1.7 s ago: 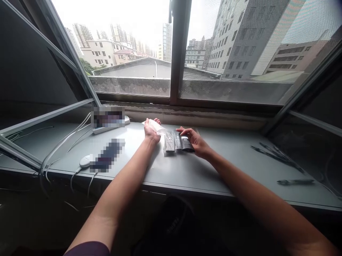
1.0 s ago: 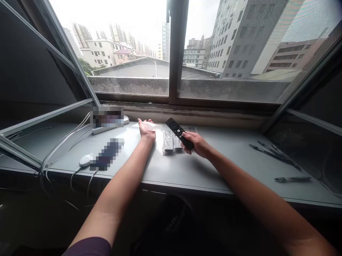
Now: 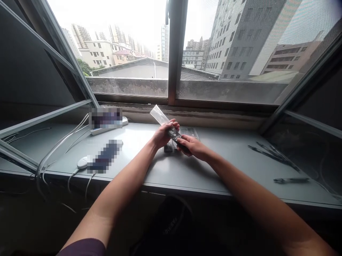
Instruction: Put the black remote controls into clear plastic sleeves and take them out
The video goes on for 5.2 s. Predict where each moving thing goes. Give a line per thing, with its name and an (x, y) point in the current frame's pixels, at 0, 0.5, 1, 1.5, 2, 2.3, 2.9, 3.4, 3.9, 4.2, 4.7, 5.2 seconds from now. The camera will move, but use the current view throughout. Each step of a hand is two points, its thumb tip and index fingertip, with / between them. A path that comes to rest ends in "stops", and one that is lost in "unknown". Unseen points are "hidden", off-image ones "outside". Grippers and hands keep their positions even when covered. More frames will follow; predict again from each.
black remote control: (177, 139) (171, 132) (168, 133) (177, 132) (169, 133) (169, 128) (173, 127) (172, 129) (171, 131) (173, 130) (175, 133) (184, 133)
clear plastic sleeve: (162, 119) (157, 117) (155, 121) (174, 121) (167, 130) (170, 129) (173, 128) (172, 129) (171, 131) (173, 130) (175, 132) (186, 132)
left hand: (172, 123)/(172, 119) (170, 119)/(168, 117) (162, 118)/(161, 118) (182, 123)/(181, 123) (163, 119)/(165, 120) (167, 119)/(168, 118) (173, 118)/(175, 117) (174, 119)/(175, 116) (166, 119)/(172, 118) (170, 118)/(173, 118) (177, 121)/(175, 127) (187, 130)/(189, 136)
right hand: (177, 139)/(179, 142) (175, 140)/(180, 145) (174, 144)/(174, 138) (176, 140)/(181, 141) (175, 143)/(182, 144) (179, 137)/(186, 140) (178, 138)/(176, 140) (175, 139)/(172, 149) (173, 146)/(171, 151) (173, 143)/(171, 152) (173, 151)/(172, 154) (178, 147)/(177, 149)

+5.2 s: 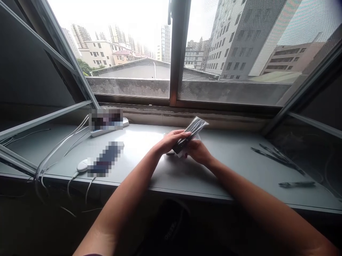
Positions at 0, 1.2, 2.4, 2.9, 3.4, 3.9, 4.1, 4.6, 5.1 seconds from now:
black remote control: (188, 137) (180, 120) (161, 142) (161, 149) (165, 154) stops
clear plastic sleeve: (190, 135) (181, 118) (162, 140) (161, 148) (165, 154) stops
left hand: (191, 133)/(192, 138) (180, 129)/(184, 126) (164, 133)/(159, 127) (162, 133)/(160, 132) (173, 138)/(172, 137) (176, 139)/(176, 136) (177, 139)/(177, 137) (176, 136)/(176, 137) (173, 133)/(174, 136)
right hand: (181, 149)/(180, 152) (188, 134)/(186, 133) (180, 144)/(177, 142) (169, 157)/(166, 153) (172, 155)/(170, 144) (183, 156)/(180, 141) (184, 158)/(180, 143) (193, 141)/(188, 136) (194, 140)/(196, 129)

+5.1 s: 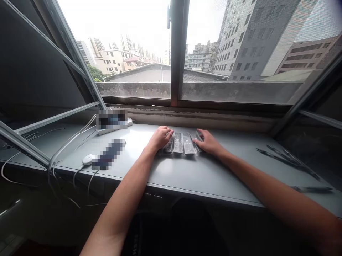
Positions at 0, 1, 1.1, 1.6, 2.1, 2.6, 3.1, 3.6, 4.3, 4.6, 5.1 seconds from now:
black remote control: (197, 140) (187, 141) (185, 143) (180, 146) (180, 148) (180, 150) (180, 151) (180, 148) (175, 145) (183, 156) (186, 156)
clear plastic sleeve: (197, 140) (187, 139) (185, 141) (181, 147) (181, 148) (181, 149) (178, 144) (174, 134) (154, 126) (155, 130) (163, 141)
left hand: (173, 132)/(174, 135) (183, 132)/(183, 133) (181, 129)/(181, 132) (172, 122)/(170, 132) (174, 124)/(174, 132) (175, 125)/(175, 134) (175, 125)/(176, 133) (173, 124)/(172, 132) (143, 121)/(144, 121) (140, 123)/(141, 121) (158, 121)/(164, 120)
right hand: (194, 139)/(197, 128) (187, 144)/(186, 141) (185, 145)/(184, 141) (181, 151)/(182, 155) (179, 153)/(181, 157) (179, 153)/(180, 156) (179, 153)/(179, 155) (179, 153)/(178, 154) (179, 166)/(176, 163) (180, 164)/(178, 161) (180, 156)/(174, 148)

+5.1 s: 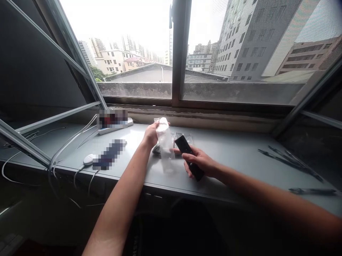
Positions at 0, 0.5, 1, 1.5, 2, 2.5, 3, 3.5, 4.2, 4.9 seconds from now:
black remote control: (189, 157) (185, 166) (185, 170) (185, 170) (187, 164) (187, 162) (190, 149) (194, 139) (194, 140) (197, 143)
clear plastic sleeve: (165, 141) (170, 137) (167, 142) (169, 142) (157, 135) (141, 141) (137, 142) stops
left hand: (160, 121)/(165, 121) (168, 121)/(171, 122) (161, 120)/(164, 121) (168, 125)/(166, 122) (157, 127)/(156, 123) (157, 134)/(152, 131) (152, 135)/(150, 133) (162, 129)/(163, 129) (165, 131)/(168, 131) (165, 130)/(169, 130)
right hand: (181, 156)/(175, 149) (178, 174)/(168, 165) (179, 184)/(168, 172) (179, 182)/(168, 171) (180, 166)/(170, 161) (183, 150)/(172, 158) (190, 141)/(178, 142) (194, 133)/(188, 130) (195, 133)/(186, 133) (196, 136)/(188, 133)

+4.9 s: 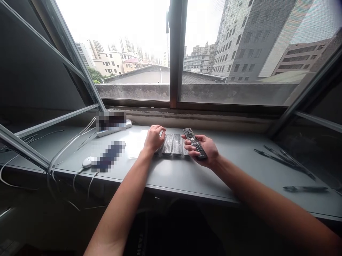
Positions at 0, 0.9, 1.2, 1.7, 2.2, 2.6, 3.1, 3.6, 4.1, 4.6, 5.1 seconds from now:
black remote control: (194, 144) (190, 141) (192, 139) (190, 138) (187, 138) (186, 134) (184, 140) (188, 141) (186, 141) (184, 137) (184, 145)
right hand: (194, 137)/(186, 134) (191, 137)/(184, 135) (192, 133)/(185, 135) (191, 134)/(185, 135) (190, 135)/(184, 135) (185, 141)/(183, 136) (182, 145)/(181, 138) (190, 136)/(183, 136) (191, 135)/(184, 137) (185, 141)/(184, 136) (181, 147)/(182, 141)

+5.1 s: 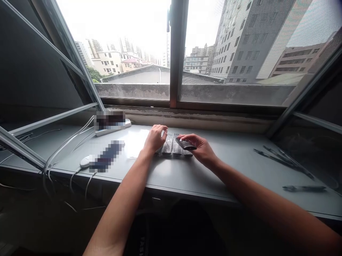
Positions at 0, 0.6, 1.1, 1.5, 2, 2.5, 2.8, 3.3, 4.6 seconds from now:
black remote control: (185, 144) (196, 141) (198, 144) (195, 145) stops
black remote in clear sleeve: (187, 151) (187, 151) (187, 151) (187, 151) (187, 151) (187, 151) (187, 151) (180, 129) (178, 128)
left hand: (166, 131)/(169, 130) (162, 132)/(165, 131) (163, 133)/(166, 132) (164, 133)/(167, 133) (163, 133)/(167, 133) (164, 133)/(168, 132) (167, 132)/(170, 132) (175, 126)/(176, 129) (176, 124)/(167, 116)
right hand: (182, 146)/(183, 140) (193, 139)/(198, 129) (197, 141)/(200, 135) (198, 141)/(195, 139) (189, 157)/(192, 152) (189, 158)/(192, 157) (189, 154)/(193, 155) (190, 139)/(195, 142) (181, 141)/(177, 144)

